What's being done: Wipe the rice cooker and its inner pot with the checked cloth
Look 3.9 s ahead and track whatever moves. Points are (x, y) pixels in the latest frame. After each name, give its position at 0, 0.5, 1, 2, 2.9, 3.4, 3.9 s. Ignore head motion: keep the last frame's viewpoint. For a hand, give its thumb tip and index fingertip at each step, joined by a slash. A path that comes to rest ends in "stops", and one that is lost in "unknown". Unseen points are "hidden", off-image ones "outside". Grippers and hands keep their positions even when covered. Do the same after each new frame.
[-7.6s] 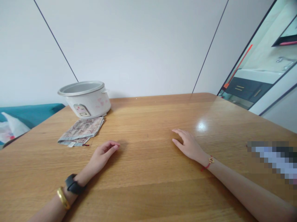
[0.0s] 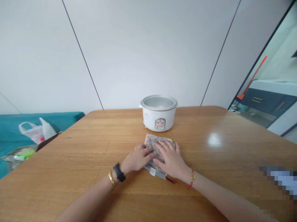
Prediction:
metal inner pot: (159, 102) (158, 102) (159, 75) (138, 140) (138, 119) (135, 122) (132, 125)
checked cloth: (159, 154) (179, 149) (179, 149) (177, 136) (158, 151) (152, 124) hidden
left hand: (152, 154)/(153, 151) (150, 99)/(147, 100) (145, 87)/(140, 76) (128, 144)/(124, 155) (118, 133)/(125, 130) unknown
right hand: (155, 159)/(156, 145) (176, 103)/(179, 100) (173, 91)/(181, 77) (178, 134)/(178, 129) (170, 128)/(152, 123) (138, 147)/(140, 128) unknown

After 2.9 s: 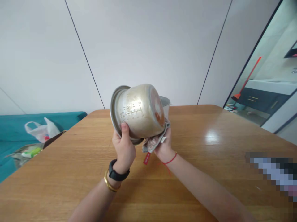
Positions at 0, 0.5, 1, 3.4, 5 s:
white rice cooker body: (165, 107) (165, 107) (165, 107) (165, 107) (153, 111)
metal inner pot: (138, 113) (135, 116) (133, 118) (196, 122) (201, 115)
checked cloth: (155, 141) (150, 118) hidden (161, 159) (156, 151)
right hand: (165, 122)/(150, 119) (138, 137)/(139, 121) unknown

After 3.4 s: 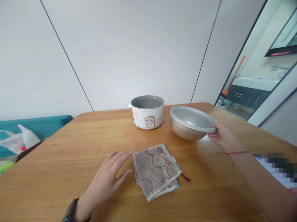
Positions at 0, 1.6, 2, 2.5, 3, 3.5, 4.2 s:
white rice cooker body: (148, 114) (146, 113) (137, 121) (147, 127) (148, 132) (146, 128) (151, 125)
metal inner pot: (192, 123) (197, 114) stops
checked cloth: (156, 170) (151, 159) (150, 122) (141, 154) (169, 113) (170, 139) (130, 114)
left hand: (129, 169)/(133, 153) (134, 101)/(133, 101) (125, 118)/(125, 107) (133, 127)/(135, 113) (135, 126)/(137, 111) (131, 125)/(132, 111) (132, 118)/(129, 111)
right hand: (209, 123)/(215, 123) (150, 173)/(142, 165) (158, 126)/(149, 123) (130, 139)/(123, 137) (158, 124)/(153, 125) (151, 146)/(150, 147) (135, 115)/(129, 99)

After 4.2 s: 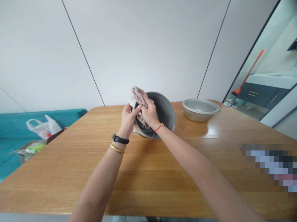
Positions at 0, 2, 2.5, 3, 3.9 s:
white rice cooker body: (157, 115) hidden hidden (152, 117) (154, 120)
checked cloth: (140, 104) (185, 116) (166, 127) (159, 130) hidden
right hand: (144, 106)/(139, 93) (182, 113)/(176, 104) (166, 130)/(165, 119) (147, 139)/(138, 134) unknown

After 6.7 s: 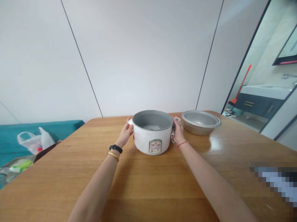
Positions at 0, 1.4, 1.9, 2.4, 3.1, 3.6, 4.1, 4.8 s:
white rice cooker body: (153, 133) (149, 137) (149, 137) (149, 137) (161, 130) (192, 116) stops
metal inner pot: (200, 122) hidden (168, 89) (151, 117) (159, 114) (192, 104) stops
checked cloth: (175, 128) (202, 175) (202, 175) (202, 175) (202, 175) (202, 175) (202, 175) (216, 148)
left hand: (133, 124)/(129, 117) (118, 150)/(119, 143) (126, 121)/(124, 114) (133, 116)/(135, 116) (145, 124)/(146, 121) (180, 110)/(179, 110) (169, 127)/(172, 125) (126, 163)/(130, 158)

